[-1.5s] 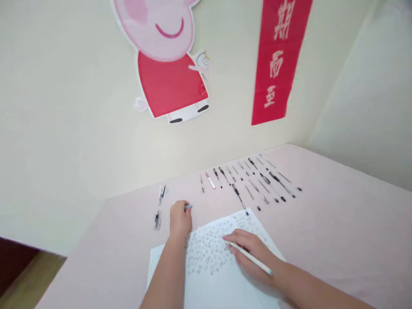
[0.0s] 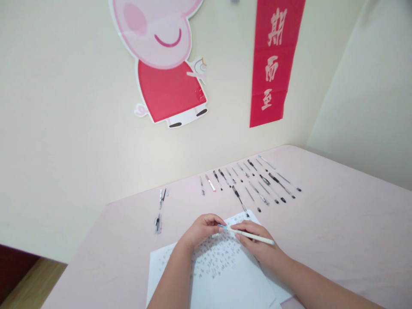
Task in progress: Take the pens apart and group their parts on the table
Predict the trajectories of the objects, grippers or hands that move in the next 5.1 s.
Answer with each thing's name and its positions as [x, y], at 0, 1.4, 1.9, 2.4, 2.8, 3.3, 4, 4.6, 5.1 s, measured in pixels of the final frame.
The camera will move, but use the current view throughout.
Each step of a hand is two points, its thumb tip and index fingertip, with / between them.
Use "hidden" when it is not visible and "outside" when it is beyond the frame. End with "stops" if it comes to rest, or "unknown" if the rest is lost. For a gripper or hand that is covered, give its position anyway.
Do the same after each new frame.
white pen: [252, 236] [245, 231] [235, 222] [229, 218] [232, 207] stops
light blue pen cap: [223, 227] [223, 227] [214, 217] [221, 205] [228, 195] [227, 191] stops
left hand: [225, 231]/[225, 227] [223, 230]/[221, 226] [214, 218]/[213, 215] [204, 206]/[204, 203] [205, 207]/[206, 205] [205, 207]/[206, 206] [205, 207]/[206, 205] [204, 208]/[206, 206] [158, 214]/[154, 210]
right hand: [236, 235]/[231, 231] [243, 228]/[229, 227] [245, 227]/[238, 225] [240, 234]/[227, 224] [237, 223]/[231, 221] [239, 221]/[233, 221] [215, 249]/[209, 247] [216, 250]/[206, 250] [216, 249]/[203, 247]

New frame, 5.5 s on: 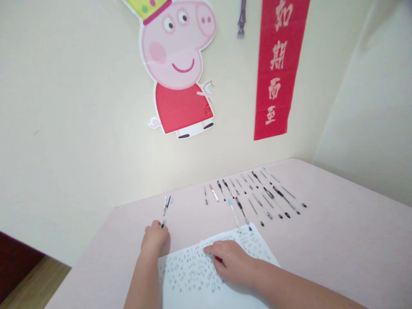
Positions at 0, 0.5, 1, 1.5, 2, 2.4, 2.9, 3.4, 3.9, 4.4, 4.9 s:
left hand: [161, 227]/[160, 225] [179, 222]/[178, 219] [183, 219]/[185, 218] [164, 218]/[164, 215] [166, 224]/[167, 225] [177, 221]/[177, 218] [178, 220]/[178, 219] [178, 220]/[178, 217] [177, 220]/[177, 219] [189, 219]/[184, 223] [181, 216]/[181, 219]

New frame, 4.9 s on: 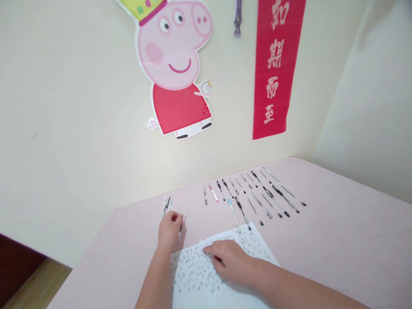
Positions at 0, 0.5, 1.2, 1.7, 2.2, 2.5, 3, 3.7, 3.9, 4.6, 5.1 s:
clear pen cap: [179, 221] [174, 221] [177, 219] [212, 227] [214, 227] [218, 228] [218, 228] hidden hidden hidden hidden
small black pen tip: [181, 221] [181, 221] [181, 221] [181, 221] [181, 221] [181, 221] [181, 221] [181, 221] [182, 220] [187, 217] [190, 215]
left hand: [180, 216]/[180, 219] [176, 221]/[177, 219] [180, 218]/[180, 216] [215, 232]/[212, 229] [216, 232]/[215, 228] [213, 228]/[213, 228] [217, 231]/[218, 231] [204, 220]/[204, 221] [184, 219]/[186, 220] [180, 222]/[181, 225] [187, 218]/[189, 219]
right hand: [215, 260]/[203, 253] [215, 259]/[202, 253] [215, 259]/[203, 252] [216, 227]/[215, 226] [215, 230]/[217, 227] [221, 222]/[222, 224] [219, 226]/[221, 227] [220, 226]/[217, 224] stops

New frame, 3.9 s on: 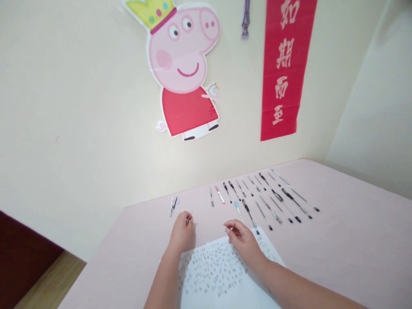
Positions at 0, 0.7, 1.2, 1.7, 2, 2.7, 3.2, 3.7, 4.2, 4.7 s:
black ink refill: [192, 224] [192, 224] [192, 224] [192, 224] [192, 224] [192, 224] [192, 224] [193, 221] [195, 222] [222, 221]
small black pen tip: [190, 221] [194, 219] [197, 217] [220, 220] [226, 224] hidden hidden hidden hidden hidden
left hand: [191, 220]/[193, 221] [187, 223]/[188, 226] [194, 219]/[196, 221] [221, 223]/[218, 226] [221, 222]/[220, 224] [227, 230]/[227, 231] [224, 227]/[225, 229] [192, 224]/[191, 222] [190, 227]/[191, 223] [217, 227]/[214, 223]
right hand: [226, 229]/[224, 227] [227, 227]/[223, 228] [227, 228]/[222, 228] [224, 234]/[216, 222] [227, 232]/[222, 222] [226, 228]/[220, 225] [225, 229]/[220, 222] [226, 230]/[221, 223] [226, 230]/[221, 223] [224, 232]/[218, 222]

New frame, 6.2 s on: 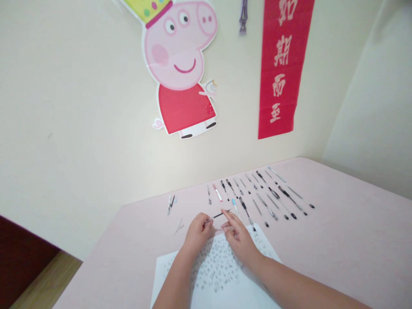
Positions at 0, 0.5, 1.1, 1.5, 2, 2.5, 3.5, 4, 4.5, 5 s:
black ink refill: [222, 214] [215, 219] [187, 212] [189, 216] [202, 210] [211, 212] [209, 212] [212, 218] [215, 221] [216, 221]
thin clear refill tube: [180, 227] [180, 227] [190, 225] [198, 224] [207, 221] [218, 222] [224, 224] hidden hidden hidden
left hand: [210, 222]/[212, 225] [214, 223]/[216, 224] [182, 223]/[184, 222] [182, 224]/[183, 226] [209, 221]/[206, 220] [223, 228]/[217, 225] [214, 218]/[215, 223] [210, 221]/[210, 225] [213, 223]/[212, 228] [213, 223]/[213, 228]
right hand: [226, 230]/[221, 210] [223, 238]/[215, 216] [223, 237]/[213, 221] [222, 237]/[214, 220] [223, 237]/[213, 224] [222, 234]/[216, 221] [223, 224]/[221, 223] [228, 219]/[227, 220] stops

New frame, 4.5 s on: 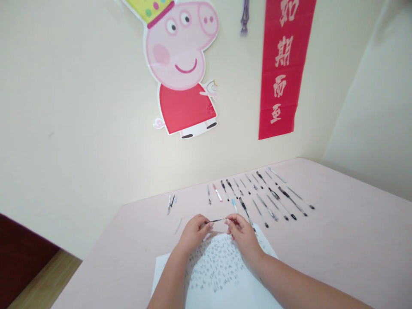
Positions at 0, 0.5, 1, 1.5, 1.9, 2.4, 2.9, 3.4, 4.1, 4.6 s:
black ink refill: [214, 221] [216, 221] [216, 222] [208, 216] [183, 210] [181, 212] [206, 211] [208, 212] [209, 217] [209, 219]
thin clear refill tube: [178, 226] [178, 226] [178, 226] [178, 226] [187, 225] [198, 223] [211, 221] [220, 227] [224, 214] [223, 216]
left hand: [212, 224]/[212, 228] [213, 223]/[212, 229] [214, 225]/[214, 229] [204, 223]/[206, 223] [181, 220]/[182, 217] [180, 221]/[180, 221] [213, 221]/[210, 216] [214, 218]/[213, 221] [206, 222]/[207, 223] [207, 222]/[210, 223]
right hand: [226, 220]/[226, 222] [226, 220]/[226, 222] [225, 220]/[225, 225] [224, 221]/[224, 218] [224, 221]/[223, 220] [223, 223]/[222, 222] [223, 222]/[222, 218] [226, 217]/[224, 220] [234, 212]/[231, 212] [231, 215]/[229, 214]

